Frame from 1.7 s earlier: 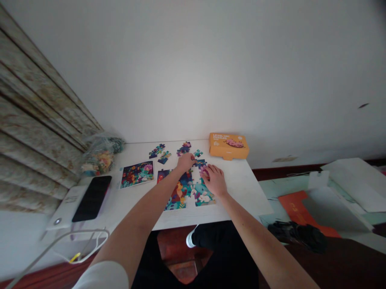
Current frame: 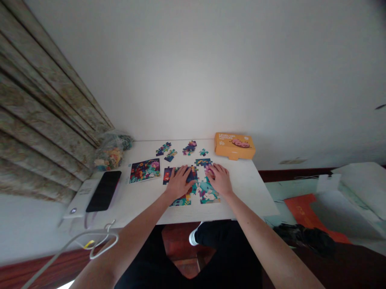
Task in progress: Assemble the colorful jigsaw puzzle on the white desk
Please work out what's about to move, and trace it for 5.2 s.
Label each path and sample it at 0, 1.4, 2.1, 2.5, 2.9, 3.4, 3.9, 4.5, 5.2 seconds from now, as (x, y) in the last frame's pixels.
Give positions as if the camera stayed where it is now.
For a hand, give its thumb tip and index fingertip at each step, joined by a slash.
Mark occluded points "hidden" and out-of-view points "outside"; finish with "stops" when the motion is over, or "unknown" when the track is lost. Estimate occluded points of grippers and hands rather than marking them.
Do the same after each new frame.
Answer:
teal and pink puzzle piece: hidden hidden (183, 146) (167, 143) (183, 161) (196, 196) (194, 200) (192, 204) (191, 206)
left hand: (192, 179)/(191, 169) (173, 192)/(175, 184) (173, 192)/(176, 184) (173, 191)/(176, 184) (173, 191)/(175, 183) (174, 190)/(176, 183) (173, 191)/(175, 184) (173, 194)/(176, 188) (184, 208)/(191, 201)
right hand: (207, 172)/(208, 167) (188, 151)/(190, 146) (184, 154)/(184, 149) (167, 144)/(169, 143) (185, 159)/(189, 153) (195, 194)/(193, 186) (196, 200)/(193, 191) (200, 203)/(195, 200) (199, 205)/(193, 201)

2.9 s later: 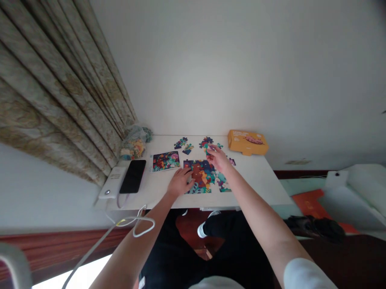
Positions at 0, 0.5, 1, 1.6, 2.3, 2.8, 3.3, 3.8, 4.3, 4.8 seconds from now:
teal and pink puzzle piece: (209, 149) (218, 180) (216, 184) (215, 188) (214, 189) (213, 189) (212, 189) (212, 189) (216, 191) (216, 191)
left hand: (193, 179)/(194, 173) (193, 179)/(194, 173) (193, 179)/(194, 173) (194, 182)/(196, 177) (204, 194)/(210, 188) (204, 193)/(211, 189) (206, 193)/(210, 184) (206, 191)/(211, 185) (206, 193)/(213, 187) (216, 198)/(219, 188)
right hand: (207, 150)/(209, 146) (213, 183)/(211, 176) (214, 189)/(211, 181) (219, 191)/(215, 187) (218, 192)/(213, 189) (217, 192)/(212, 189) (217, 192)/(212, 189) (217, 191)/(211, 189) (227, 178)/(222, 174) (225, 180)/(223, 172)

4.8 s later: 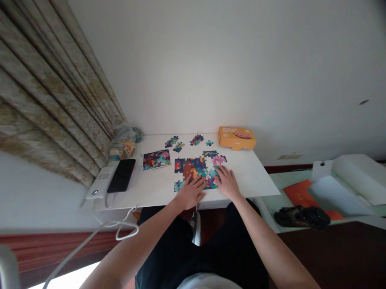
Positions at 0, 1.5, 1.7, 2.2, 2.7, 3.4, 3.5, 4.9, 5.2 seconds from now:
red and navy puzzle piece: hidden (195, 141) (193, 140) (193, 163) (182, 170) (176, 175) (176, 175) (178, 177) (178, 177)
left hand: (205, 194)/(209, 183) (189, 185)/(188, 178) (189, 184)/(187, 177) (185, 176)/(183, 168) (182, 170)/(182, 167) (178, 175)/(178, 173) (178, 176)/(178, 174) (187, 188)/(186, 177) (187, 190)/(185, 179)
right hand: (215, 176)/(213, 168) (194, 145)/(191, 138) (192, 144)/(190, 137) (190, 165)/(192, 155) (194, 176)/(193, 165) (203, 174)/(203, 168) stops

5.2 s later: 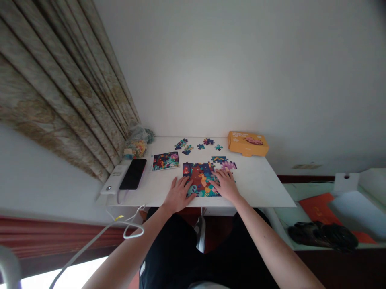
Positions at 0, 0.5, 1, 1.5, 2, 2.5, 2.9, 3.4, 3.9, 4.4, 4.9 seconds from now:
turquoise puzzle piece: (218, 147) (218, 147) (218, 147) (218, 147) (225, 161) (218, 178) (215, 177) (216, 176) (225, 169) (221, 170) (219, 172)
left hand: (195, 193)/(193, 181) (195, 193)/(194, 180) (195, 193)/(195, 181) (194, 192)/(194, 181) (192, 187)/(194, 181) (212, 180)/(213, 177) (211, 179)/(208, 180) (210, 178)/(214, 177) (219, 186)/(218, 179) (221, 190)/(219, 181) (221, 190)/(222, 182)
right hand: (210, 180)/(211, 174) (221, 166)/(221, 160) (220, 160)/(219, 156) (215, 150)/(218, 142) (219, 161)/(222, 161) (213, 180)/(216, 179) (217, 180)/(219, 175) (220, 182)/(219, 174) (223, 171)/(224, 169) (219, 172)/(218, 169) (220, 173)/(215, 172)

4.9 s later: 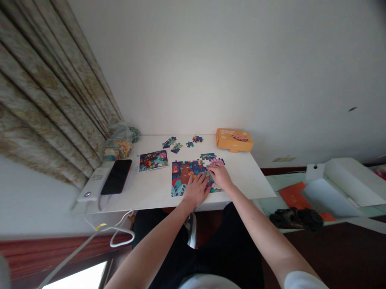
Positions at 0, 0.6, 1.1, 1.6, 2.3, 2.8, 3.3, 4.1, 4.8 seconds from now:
left hand: (210, 187)/(211, 179) (208, 186)/(210, 180) (189, 161)/(192, 159) (168, 146)/(167, 140) (169, 146)/(170, 141) (188, 147)/(190, 143) (169, 146)/(165, 140) (177, 144)/(177, 141) (178, 138)/(178, 134)
right hand: (209, 170)/(204, 170) (212, 174)/(208, 171) (214, 172)/(212, 171) stops

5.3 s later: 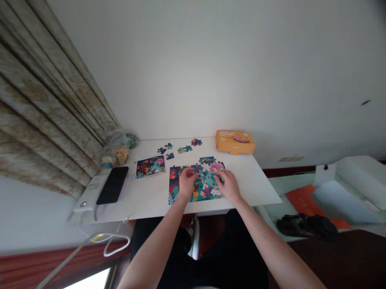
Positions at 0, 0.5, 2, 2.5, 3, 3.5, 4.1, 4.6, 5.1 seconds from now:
dark multicolored puzzle piece: (191, 173) (199, 182) (202, 168) stops
left hand: (197, 173)/(193, 170) (200, 184)/(196, 179) (192, 191)/(193, 181) (191, 191)/(192, 183) (191, 192)/(193, 185) (184, 194)/(187, 186) (173, 192)/(175, 183) stops
right hand: (215, 175)/(214, 174) (205, 187)/(201, 182) (205, 170)/(202, 168) (204, 172)/(201, 168) (201, 179)/(202, 169) (202, 180)/(203, 171) (191, 143)/(196, 139) (190, 144)/(194, 144) (195, 132)/(199, 133)

